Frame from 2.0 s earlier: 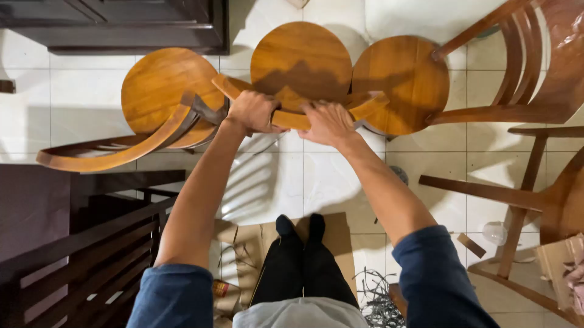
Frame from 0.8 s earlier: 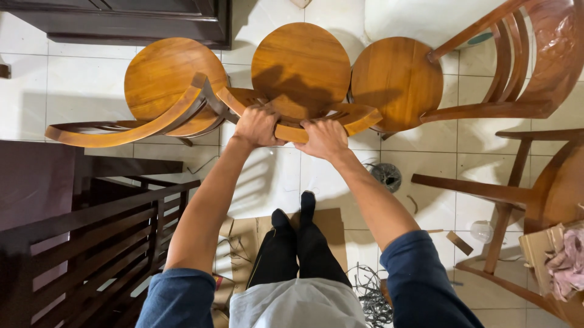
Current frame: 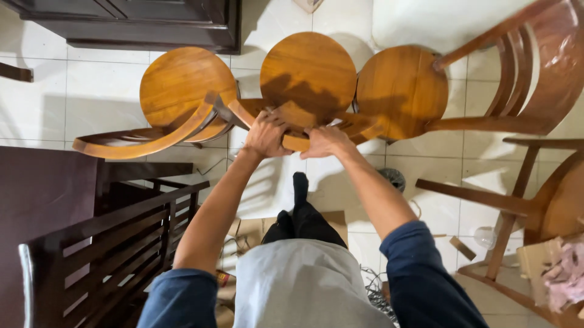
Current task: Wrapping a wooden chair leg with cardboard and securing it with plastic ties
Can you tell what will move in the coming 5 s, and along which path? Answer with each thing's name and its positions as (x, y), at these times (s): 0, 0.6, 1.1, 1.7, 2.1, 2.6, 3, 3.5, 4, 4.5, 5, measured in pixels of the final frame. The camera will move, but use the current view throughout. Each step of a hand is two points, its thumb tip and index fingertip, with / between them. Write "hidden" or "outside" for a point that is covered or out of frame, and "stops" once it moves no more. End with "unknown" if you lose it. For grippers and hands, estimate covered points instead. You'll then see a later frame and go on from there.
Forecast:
round-seat wooden chair: (308, 84) (306, 88) (300, 113) (301, 124) (302, 124) (305, 168) (305, 215) (315, 265) (308, 313) outside outside
left hand: (294, 152)/(287, 130) (275, 139)/(271, 143) (276, 169)/(270, 173) (271, 194)/(260, 197) (269, 195)/(262, 192) (269, 249)/(261, 241) (265, 310)/(258, 302) outside outside outside outside
right hand: (298, 160)/(308, 133) (288, 136)/(305, 141) (290, 169)/(306, 176) (319, 151)/(340, 149) (328, 170)/(341, 173) (329, 214)/(339, 215) (329, 250)/(339, 250) (343, 290)/(355, 286) outside/(353, 324) outside outside

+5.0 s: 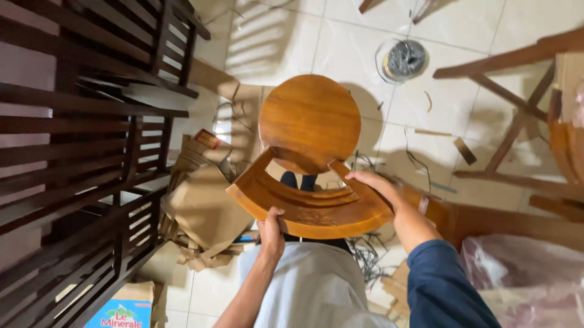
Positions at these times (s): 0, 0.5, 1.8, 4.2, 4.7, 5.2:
round-seat wooden chair: (309, 137) (315, 146) (297, 155) (298, 186) (301, 171) (308, 174)
left hand: (280, 210)/(276, 213) (263, 204)/(254, 199) (268, 186)/(257, 178) (248, 205)/(249, 202) (271, 178)/(271, 176) (283, 179)/(269, 169)
right hand: (355, 176)/(348, 178) (352, 179)/(347, 186) (365, 191)/(357, 185) unknown

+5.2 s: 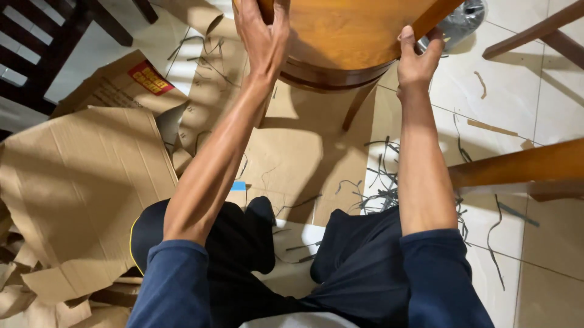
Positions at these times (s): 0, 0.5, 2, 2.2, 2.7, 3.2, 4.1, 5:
round-seat wooden chair: (339, 35) (334, 72) (326, 92) (325, 91) (324, 93) (323, 96) (317, 101) (311, 102)
left hand: outside (334, 72)/(296, 46) (249, 60)/(237, 57) (250, 59)/(242, 58) (256, 69)/(260, 77) (255, 74)/(258, 81) (247, 84)/(236, 80) (87, 160)/(54, 154)
right hand: (407, 31)/(423, 24) (424, 57)/(425, 56) (377, 84)/(410, 86) (376, 86)/(407, 87) (372, 89)/(407, 82) (374, 91)/(406, 83) (337, 124)/(381, 104) (290, 145)/(317, 115)

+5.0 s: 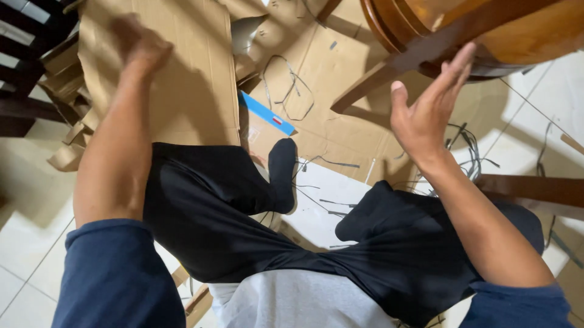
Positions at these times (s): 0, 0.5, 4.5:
round-seat wooden chair: (461, 32) (456, 27) outside
large flat cardboard sheet: (169, 73) (158, 76) outside
left hand: (165, 38)/(135, 20) (119, 51)/(88, 51) outside/(247, 17)
right hand: (399, 82)/(464, 50) (396, 80)/(464, 48) (397, 92)/(456, 60)

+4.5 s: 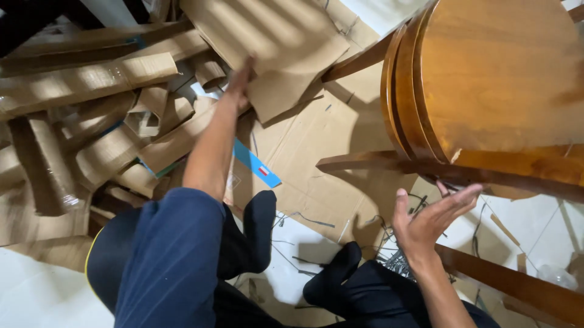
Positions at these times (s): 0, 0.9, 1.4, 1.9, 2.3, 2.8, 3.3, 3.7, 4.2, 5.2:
round-seat wooden chair: (488, 100) (486, 106) (485, 101) (489, 98) (505, 126) (511, 178) (487, 169) (448, 173) (444, 181) (475, 206)
large flat cardboard sheet: (269, 44) (279, 54) (317, 27) (301, 58) (286, 86) stops
flat cardboard piece with blue stripe: (252, 173) (252, 173) (252, 173) (252, 173) (252, 173) (252, 173) (252, 173) (252, 173) (252, 173) (240, 170)
curled cardboard sleeve with blue inside: (178, 141) (178, 141) (178, 141) (178, 141) (178, 141) (178, 141) (178, 141) (178, 141) (214, 126) (151, 114)
left hand: (251, 53)/(253, 66) (265, 50)/(255, 45) (266, 35)/(283, 24) unknown
right hand: (403, 190)/(468, 187) (403, 189)/(468, 186) (404, 184)/(469, 183) (406, 190)/(471, 187) (416, 204)/(473, 182) (517, 200)/(517, 183) (470, 148)/(495, 145) (473, 158)/(452, 148) (453, 152)/(449, 160) (267, 182)/(278, 173)

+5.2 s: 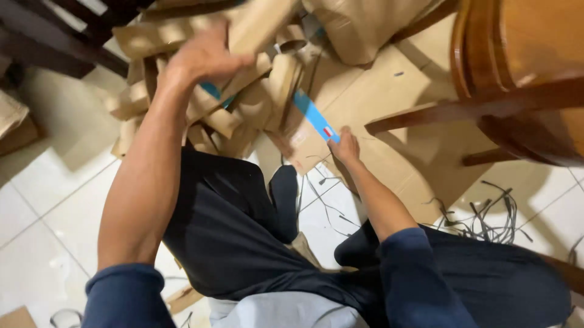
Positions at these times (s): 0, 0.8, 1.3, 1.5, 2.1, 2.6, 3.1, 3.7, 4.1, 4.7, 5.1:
curled cardboard sleeve with blue inside: (246, 41) (212, 9) (319, 143) (344, 166) (410, 159) (404, 146) (410, 116) (413, 122) (414, 125) (413, 123) (416, 118)
wide folded cardboard piece: (266, 20) (267, 7) stops
left hand: (248, 63)/(228, 32) (227, 4)/outside (322, 144)/(310, 120) (352, 164)/(342, 137) (463, 111)/(426, 134) (386, 149)/(408, 122) (408, 102)/(419, 81) (416, 102)/(432, 83) (419, 120)/(433, 87) (432, 123)/(442, 93) (439, 121)/(439, 94)
right hand: (330, 142)/(342, 135) (278, 118)/(277, 110) (363, 179)/(374, 146) (348, 190)/(363, 161) (412, 168)/(444, 155) (431, 153)/(434, 148) (447, 128)/(455, 132) (434, 132)/(430, 147) (419, 126)/(429, 129) (412, 116)/(417, 117) (414, 119)/(417, 116)

